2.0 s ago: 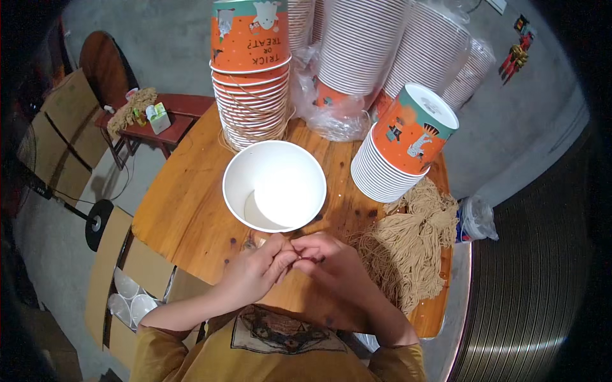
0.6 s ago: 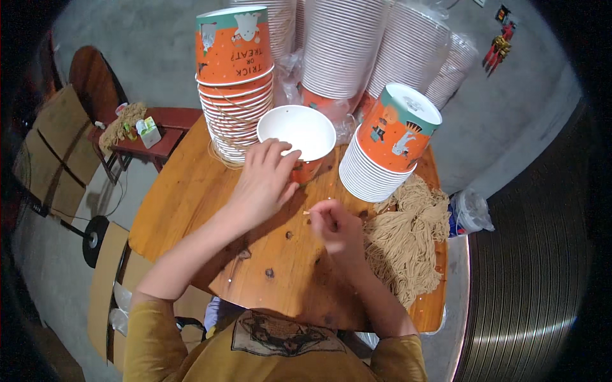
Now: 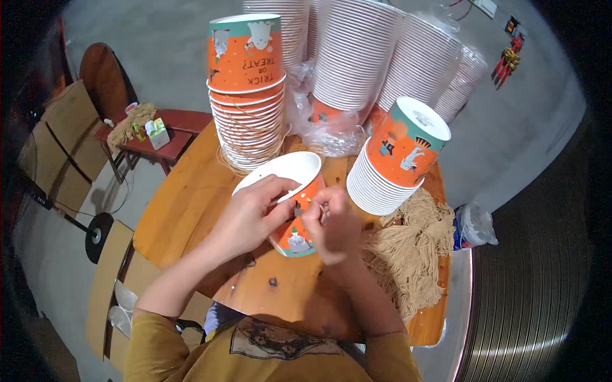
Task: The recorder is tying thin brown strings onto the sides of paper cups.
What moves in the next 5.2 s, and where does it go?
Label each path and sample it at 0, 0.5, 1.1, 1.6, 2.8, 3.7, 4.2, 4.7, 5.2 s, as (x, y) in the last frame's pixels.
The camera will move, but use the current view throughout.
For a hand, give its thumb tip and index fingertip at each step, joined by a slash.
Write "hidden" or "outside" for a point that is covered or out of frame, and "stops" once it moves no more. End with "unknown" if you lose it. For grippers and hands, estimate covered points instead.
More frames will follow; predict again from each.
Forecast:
orange Halloween paper cup with white inside: (284, 198) (280, 199) (281, 201) (281, 200) (266, 214) (270, 213) (285, 216) (300, 220) (300, 220)
thin brown string: (318, 208) (310, 215) (312, 217) (311, 218) (316, 231) (306, 230) (319, 240) (314, 257) (313, 267)
left hand: (291, 203)/(296, 190) (291, 215)/(296, 198) (295, 219)/(301, 205) (294, 216)/(299, 205) (312, 221)/(308, 225) (315, 248)/(312, 215) (321, 262)/(326, 226) (321, 228)/(313, 260) (317, 270)/(303, 278)
right hand: (308, 205)/(320, 198) (305, 210)/(314, 205) (307, 214)/(316, 208) (312, 214)/(317, 210) (322, 223)/(322, 219) (321, 227)/(323, 225) (325, 241)/(326, 242) (318, 263)/(319, 258) (319, 268)/(321, 265)

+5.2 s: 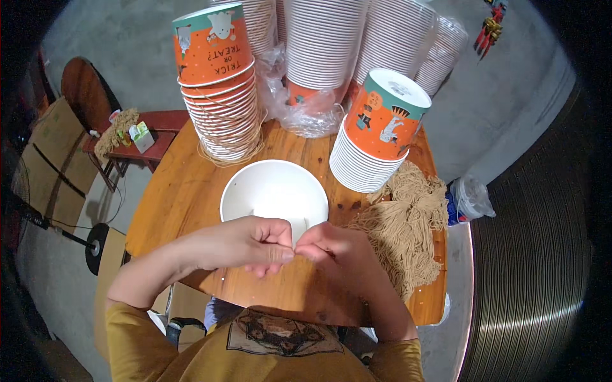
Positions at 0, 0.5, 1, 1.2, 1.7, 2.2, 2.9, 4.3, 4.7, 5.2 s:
orange Halloween paper cup with white inside: (274, 202) (274, 202) (274, 204) (264, 197) (245, 199) (249, 195) (260, 199) stops
thin brown string: (294, 250) (300, 254) (336, 235) (331, 238) (280, 218) (284, 216) (308, 214) (307, 211) (309, 207) (318, 208)
left hand: (296, 253)/(284, 263) (288, 270)/(283, 265) (307, 257)/(308, 229) (290, 240)/(303, 213) (260, 237)/(273, 211) (271, 226)/(282, 216) (288, 210)/(283, 212) (304, 218)/(305, 220) (305, 212)/(305, 217) (297, 218)/(302, 206)
right hand: (301, 251)/(303, 248) (303, 262)/(302, 265) (325, 239)/(334, 234) (324, 233)/(332, 226) (281, 227)/(288, 221) (287, 226)/(293, 223) (318, 210)/(321, 202) (316, 182)/(308, 182) (309, 222)/(313, 218) (344, 199)/(336, 196)

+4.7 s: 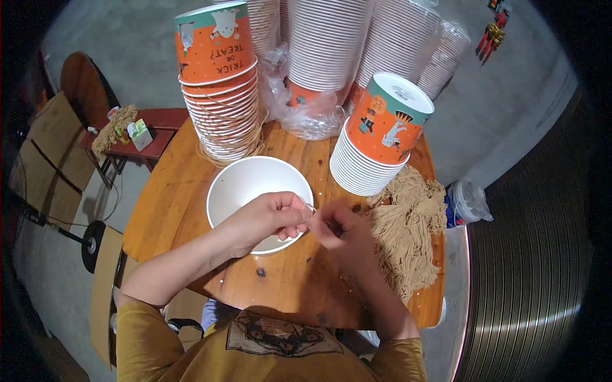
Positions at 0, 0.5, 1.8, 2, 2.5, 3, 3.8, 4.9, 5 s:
thin brown string: (312, 210) (320, 211) (312, 214) (313, 215) (313, 216) (313, 217) (309, 223) (314, 224) (316, 224)
left hand: (308, 215)/(307, 220) (299, 221)/(304, 210) (302, 216)/(297, 211) (300, 215)/(296, 210) (306, 217)/(308, 199) (310, 212)/(306, 192) (311, 228)/(311, 198) (309, 222)/(309, 197) (308, 222)/(308, 197)
right hand: (311, 225)/(315, 221) (346, 203)/(338, 200) (311, 218)/(318, 215) (313, 217)/(317, 215) (316, 216)/(321, 214) (320, 218)/(324, 211) (321, 225)/(322, 217) (318, 214)/(317, 222) (319, 213)/(317, 222)

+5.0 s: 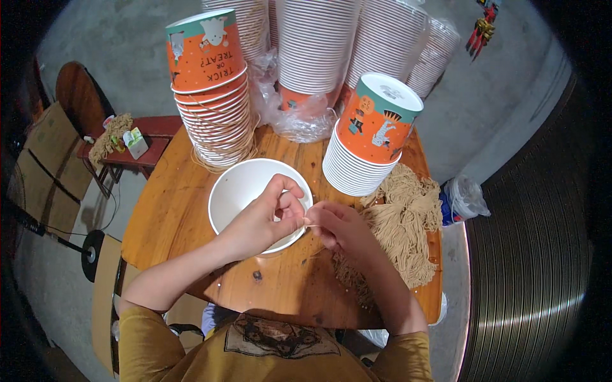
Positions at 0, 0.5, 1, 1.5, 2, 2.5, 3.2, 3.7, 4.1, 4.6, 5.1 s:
orange Halloween paper cup with white inside: (260, 204) (260, 204) (260, 204) (260, 204) (260, 204) (264, 201) (287, 201) stops
thin brown string: (309, 225) (304, 229) (299, 231) (307, 226) (310, 231) (308, 239) (285, 214) (281, 207) (273, 212) stops
left hand: (301, 223)/(300, 199) (300, 232)/(302, 206) (286, 230)/(288, 222) (295, 228)/(289, 212) (294, 231)/(292, 217) (292, 231)/(295, 218) (267, 245)/(271, 238) (277, 232)/(270, 228) (269, 254)/(269, 242) (267, 233)/(272, 228) (268, 229)/(268, 228)
right hand: (311, 214)/(310, 223) (311, 222)/(312, 222) (305, 231)/(309, 223) (305, 233)/(309, 223) (319, 235)/(321, 228) (316, 248)/(320, 244) (296, 208)/(295, 204) (291, 203)/(293, 202) (282, 200)/(289, 199) stops

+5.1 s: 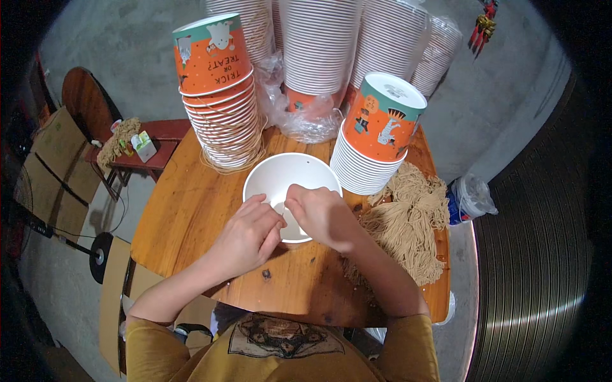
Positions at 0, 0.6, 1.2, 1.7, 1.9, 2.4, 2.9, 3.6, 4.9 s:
orange Halloween paper cup with white inside: (293, 197) (299, 203) (261, 199) (263, 198) (263, 198) (263, 198) (263, 198) (263, 198) (252, 195)
thin brown string: (284, 210) (284, 218) (309, 176) (304, 183) (321, 177) (304, 183) (306, 183) (307, 181) (285, 168)
left hand: (277, 227)/(277, 226) (277, 256)/(280, 252) (209, 196)/(219, 187) (318, 235)/(307, 215) (306, 248)/(306, 241) (294, 258)/(293, 251) (301, 236)/(295, 233) (301, 224)/(291, 211) (262, 230)/(270, 206)
right hand: (291, 201)/(296, 202) (291, 201)/(296, 202) (348, 163)/(338, 165) (329, 182)/(318, 177) (351, 171)/(337, 169) (336, 205)/(333, 195) (306, 246)/(305, 236) (323, 227)/(329, 225) (285, 212)/(291, 209)

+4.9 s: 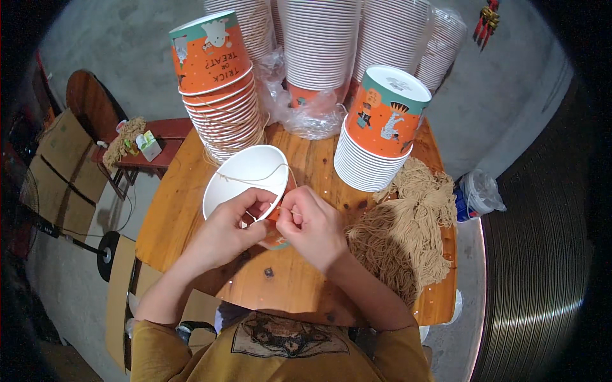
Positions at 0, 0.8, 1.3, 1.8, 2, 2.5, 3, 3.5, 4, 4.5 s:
orange Halloween paper cup with white inside: (250, 194) (259, 194) (273, 201) (279, 197) stops
thin brown string: (285, 165) (293, 169) (307, 196) (305, 195) (301, 190) (298, 189) (318, 192) (322, 205) stops
left hand: (262, 229)/(271, 205) (286, 211)/(287, 216) (300, 208)/(295, 209) (310, 216)/(313, 201) (310, 214)/(312, 211) (321, 213)/(324, 214) (322, 210)/(323, 213) (320, 209)/(323, 210) (318, 214)/(318, 203) (316, 219)/(312, 209)
right hand: (286, 210)/(291, 207) (299, 216)/(306, 211) (323, 211)/(324, 203) (310, 208)/(310, 211) (311, 209)/(311, 207) (318, 200)/(315, 197) (337, 215)/(338, 212) (321, 222)/(325, 222) (327, 215)/(330, 211) (328, 213)/(332, 211)

